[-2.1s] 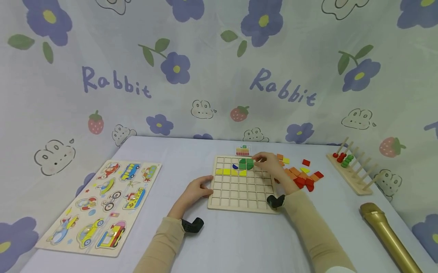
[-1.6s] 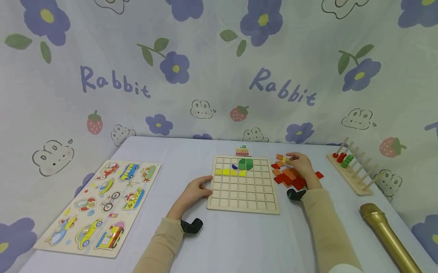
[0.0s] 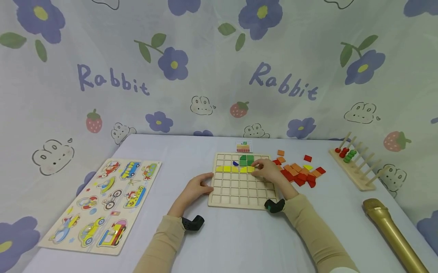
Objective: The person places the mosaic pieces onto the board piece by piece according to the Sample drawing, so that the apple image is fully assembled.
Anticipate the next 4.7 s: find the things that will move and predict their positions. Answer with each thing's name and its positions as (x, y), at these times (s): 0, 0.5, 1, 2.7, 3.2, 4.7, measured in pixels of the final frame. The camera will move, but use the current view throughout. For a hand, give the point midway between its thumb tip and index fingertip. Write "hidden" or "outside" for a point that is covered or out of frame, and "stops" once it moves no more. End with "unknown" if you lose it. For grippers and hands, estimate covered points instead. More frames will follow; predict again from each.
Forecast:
yellow rounded tile: (308, 168) (308, 168) hidden (310, 165) (264, 159) (260, 170)
right hand: (248, 171) (249, 172) (288, 158) (304, 164) (263, 157) (262, 163)

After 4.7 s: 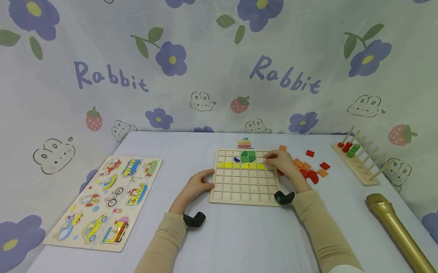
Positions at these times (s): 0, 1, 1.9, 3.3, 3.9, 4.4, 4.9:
orange square tile: hidden (297, 162) (262, 171) stops
orange square tile: (322, 173) (322, 173) (322, 173) (323, 172) (318, 168) (267, 176) (263, 180)
right hand: (263, 159) (296, 163) (259, 170) (323, 169) (315, 170) (264, 180) (259, 182)

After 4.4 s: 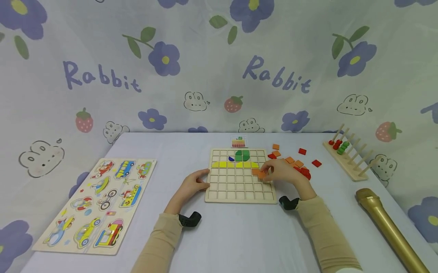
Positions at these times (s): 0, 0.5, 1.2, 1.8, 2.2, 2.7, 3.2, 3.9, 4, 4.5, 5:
orange square tile: (298, 164) (298, 164) (298, 164) (300, 159) (277, 154) (253, 165) (247, 171) stops
orange square tile: (289, 160) (289, 160) (289, 160) (289, 160) (289, 160) (289, 160) (289, 160) (289, 160) (289, 160) (291, 160) (267, 163)
right hand: (259, 178) (254, 181) (292, 161) (295, 162) (277, 153) (251, 166) (244, 172) (286, 155) (289, 158) (287, 161) (262, 165)

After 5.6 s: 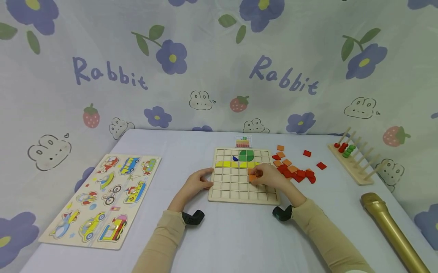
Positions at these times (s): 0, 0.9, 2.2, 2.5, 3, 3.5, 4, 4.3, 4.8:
orange square tile: (292, 168) (291, 168) (259, 169) (246, 171) stops
right hand: (247, 181) (284, 164) (250, 174) (244, 172) (241, 173) (241, 172) (276, 159) (287, 162) (284, 162)

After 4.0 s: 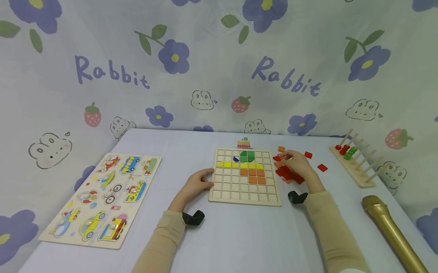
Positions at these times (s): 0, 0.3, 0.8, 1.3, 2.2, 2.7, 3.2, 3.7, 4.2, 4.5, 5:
orange square tile: (288, 163) (288, 163) (287, 163) (264, 163) (244, 179) stops
orange square tile: (278, 165) (278, 165) (278, 165) (278, 165) (278, 165) (278, 165) (278, 165) (278, 165) (277, 160) (261, 158) (237, 170)
right hand: (277, 160) (288, 163) (285, 163) (260, 163) (241, 178) (244, 174) (275, 163) (275, 167) (273, 160) (259, 157) (234, 167)

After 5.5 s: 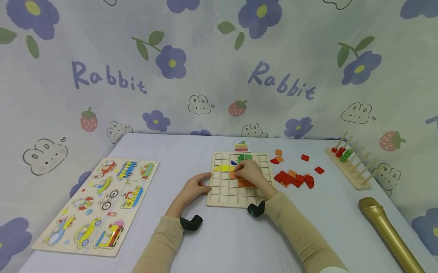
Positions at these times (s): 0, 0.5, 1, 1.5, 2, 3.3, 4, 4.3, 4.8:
orange square tile: (279, 159) (279, 159) (279, 159) (281, 160) (285, 160) (233, 182) stops
right hand: (230, 175) (252, 159) (280, 159) (278, 161) (282, 158) (231, 181) (247, 170) (285, 169) (290, 175)

